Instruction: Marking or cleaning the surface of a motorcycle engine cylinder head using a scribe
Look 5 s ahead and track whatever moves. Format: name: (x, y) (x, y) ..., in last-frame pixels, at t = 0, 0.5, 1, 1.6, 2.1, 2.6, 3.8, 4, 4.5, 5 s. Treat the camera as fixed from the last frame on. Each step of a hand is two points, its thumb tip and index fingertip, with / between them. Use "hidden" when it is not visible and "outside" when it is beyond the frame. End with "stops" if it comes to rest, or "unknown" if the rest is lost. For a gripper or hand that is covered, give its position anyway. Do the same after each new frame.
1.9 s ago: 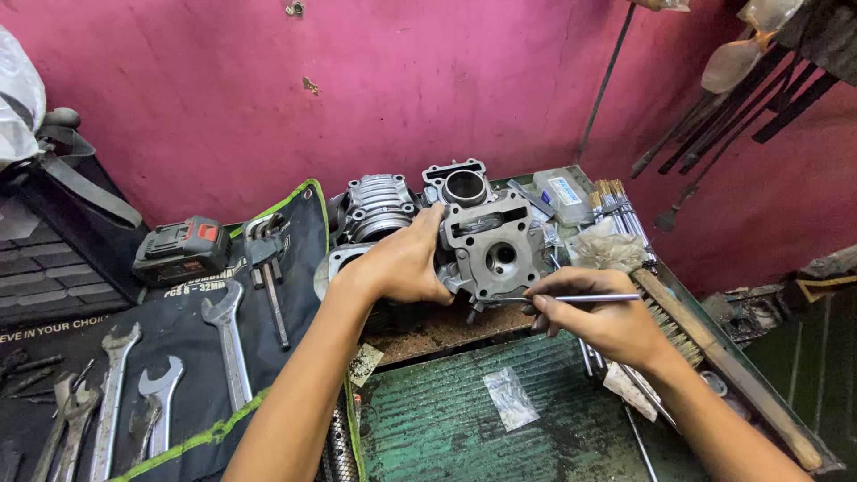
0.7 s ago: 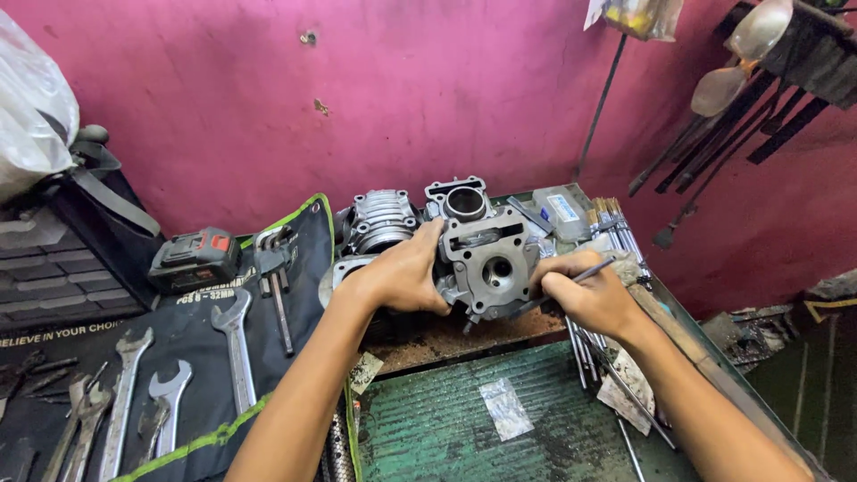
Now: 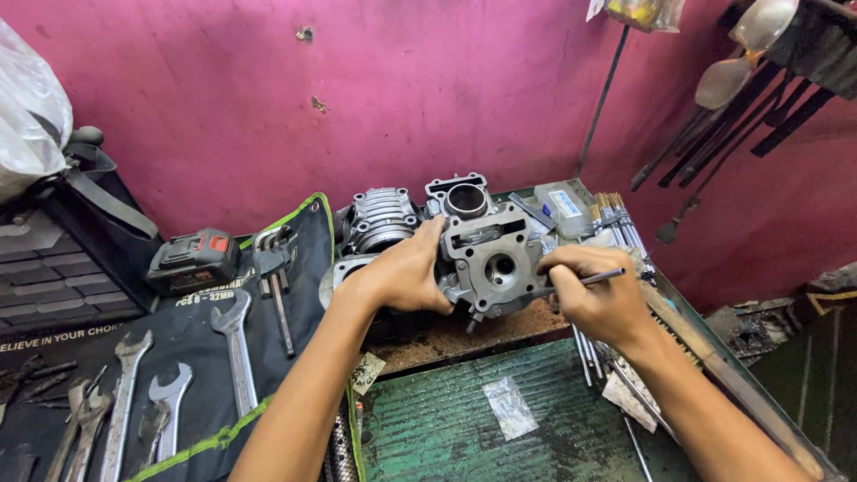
grey finned aluminium cylinder head: (493, 264) (492, 263) (494, 263) (494, 263) (496, 269) (503, 275) (519, 268) stops
thin steel scribe: (568, 284) (586, 276) (589, 274) (595, 269) (582, 256) (570, 246) (590, 249) (582, 258) (581, 300) (608, 244)
left hand: (451, 314)/(444, 221) (452, 313)/(443, 219) (452, 315)/(445, 223) (455, 313)/(447, 227) (447, 315)/(452, 225) (438, 312)/(470, 233) (447, 261)/(481, 212) (520, 309)/(494, 206) (516, 327)/(495, 204) (502, 328)/(491, 196)
right hand: (559, 268)/(535, 274) (573, 262)/(542, 265) (576, 254)/(543, 257) (582, 245)/(553, 251) (576, 227)/(559, 201) (546, 246)/(543, 229) (554, 264)/(582, 271) (544, 267)/(581, 284) (561, 272)/(549, 269) (590, 228)/(572, 227)

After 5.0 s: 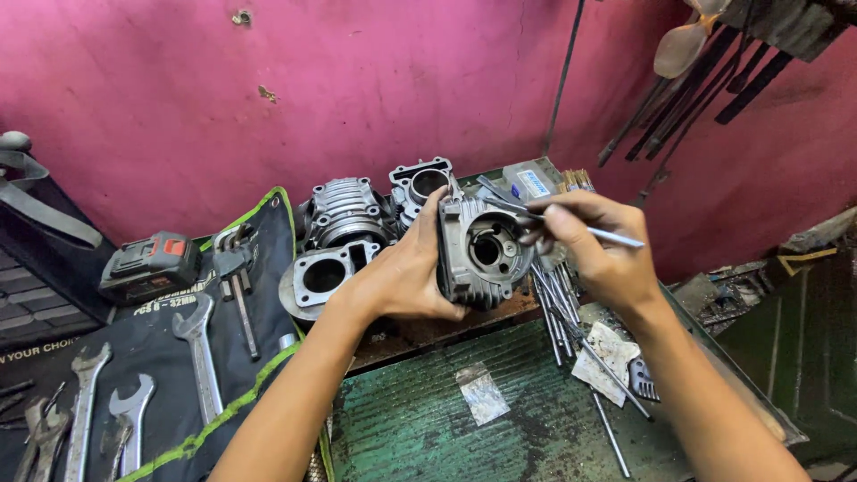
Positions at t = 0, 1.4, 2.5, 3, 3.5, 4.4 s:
grey finned aluminium cylinder head: (483, 253) (473, 246) (470, 245) (469, 240) (474, 245) (485, 261)
thin steel scribe: (565, 224) (516, 272) (537, 280) (555, 295) (523, 282) (557, 212)
left hand: (467, 316)/(449, 181) (459, 306)/(436, 192) (462, 305)/(418, 189) (461, 305)/(417, 191) (463, 310)/(423, 191) (461, 323)/(454, 196)
right hand: (546, 209)/(529, 208) (503, 273)/(490, 263) (508, 294)/(497, 270) (519, 303)/(505, 292) (503, 289)/(483, 264) (535, 214)/(526, 209)

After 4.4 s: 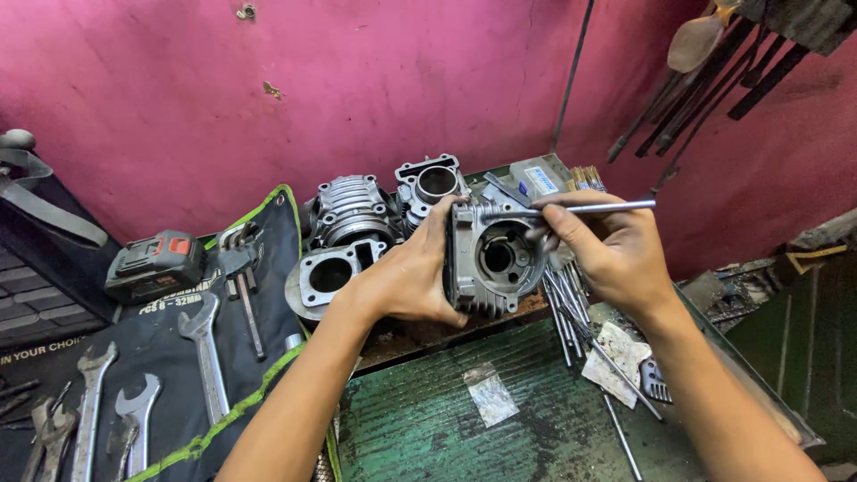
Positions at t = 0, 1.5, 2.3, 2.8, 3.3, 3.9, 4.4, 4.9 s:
thin steel scribe: (569, 210) (573, 218) (574, 214) (542, 236) (554, 242) (555, 240) (548, 254) (544, 249)
right hand: (546, 212)/(537, 207) (550, 208)/(539, 213) (543, 210)/(537, 203) (520, 229)/(509, 226) (524, 234)/(512, 231) (528, 230)/(515, 228) (517, 246)/(509, 244) (520, 244)/(505, 240)

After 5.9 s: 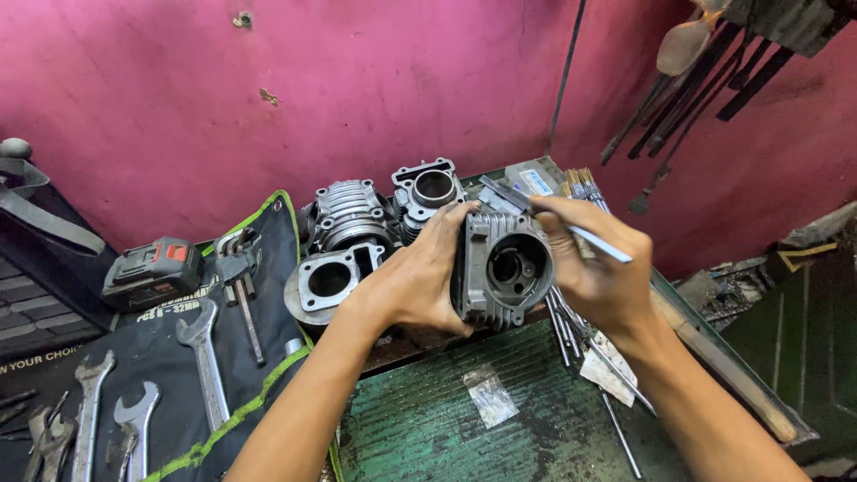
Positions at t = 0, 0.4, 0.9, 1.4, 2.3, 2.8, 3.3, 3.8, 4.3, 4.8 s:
thin steel scribe: (565, 222) (578, 229) (569, 240) (563, 251) (567, 246) (556, 250) (548, 235) (548, 256) (543, 261) (549, 263)
right hand: (542, 213)/(533, 209) (545, 217)/(543, 230) (539, 225)/(536, 230) (532, 235)/(521, 238) (536, 229)/(522, 233) (526, 236)/(514, 240) (528, 226)/(517, 229) (520, 242)/(510, 243) (520, 250)/(516, 246) (525, 249)/(517, 249)

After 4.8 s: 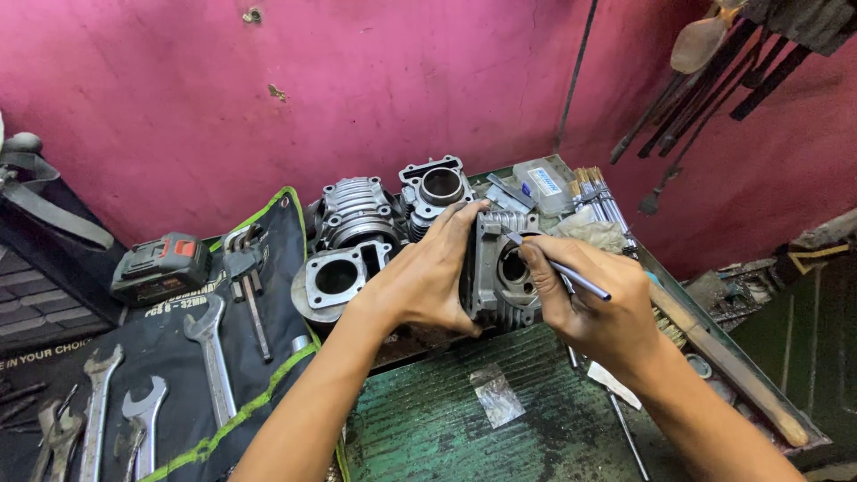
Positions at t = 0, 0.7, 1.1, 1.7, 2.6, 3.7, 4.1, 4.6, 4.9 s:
thin steel scribe: (554, 264) (562, 247) (571, 252) (551, 278) (558, 267) (550, 250) (559, 256) (551, 264) (558, 264)
right hand: (530, 250)/(522, 250) (540, 234)/(526, 234) (545, 237)/(530, 231) (525, 268)/(511, 259) (533, 261)/(522, 249) (530, 244)/(513, 238) (533, 246)/(520, 238) (527, 255)/(510, 240) (529, 254)/(513, 239)

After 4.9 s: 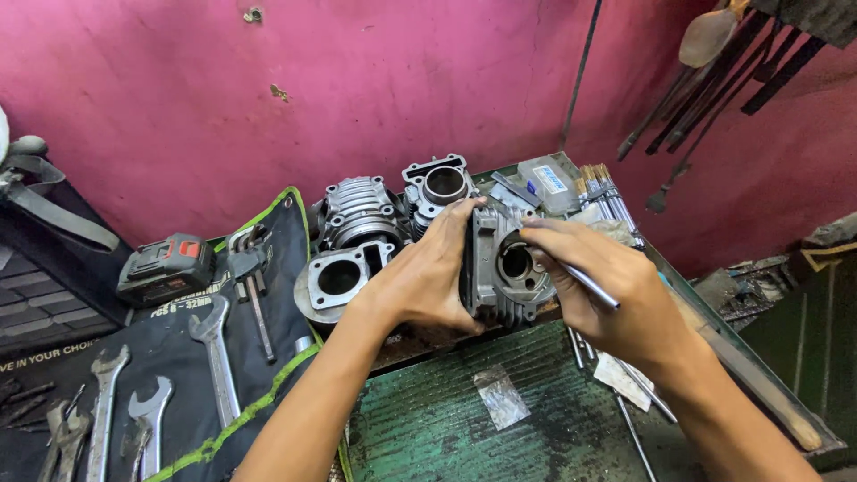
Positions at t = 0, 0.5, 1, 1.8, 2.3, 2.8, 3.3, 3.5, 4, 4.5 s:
thin steel scribe: (564, 265) (564, 256) (557, 263) (575, 244) (565, 236) (566, 236) (557, 250) (558, 260) (577, 252) (571, 252)
right hand: (534, 254)/(517, 240) (539, 252)/(522, 239) (533, 257)/(514, 245) (544, 236)/(529, 229) (541, 231)/(531, 228) (542, 227)/(535, 224) (534, 238)/(520, 241) (532, 246)/(518, 251) (544, 237)/(530, 241) (544, 237)/(535, 242)

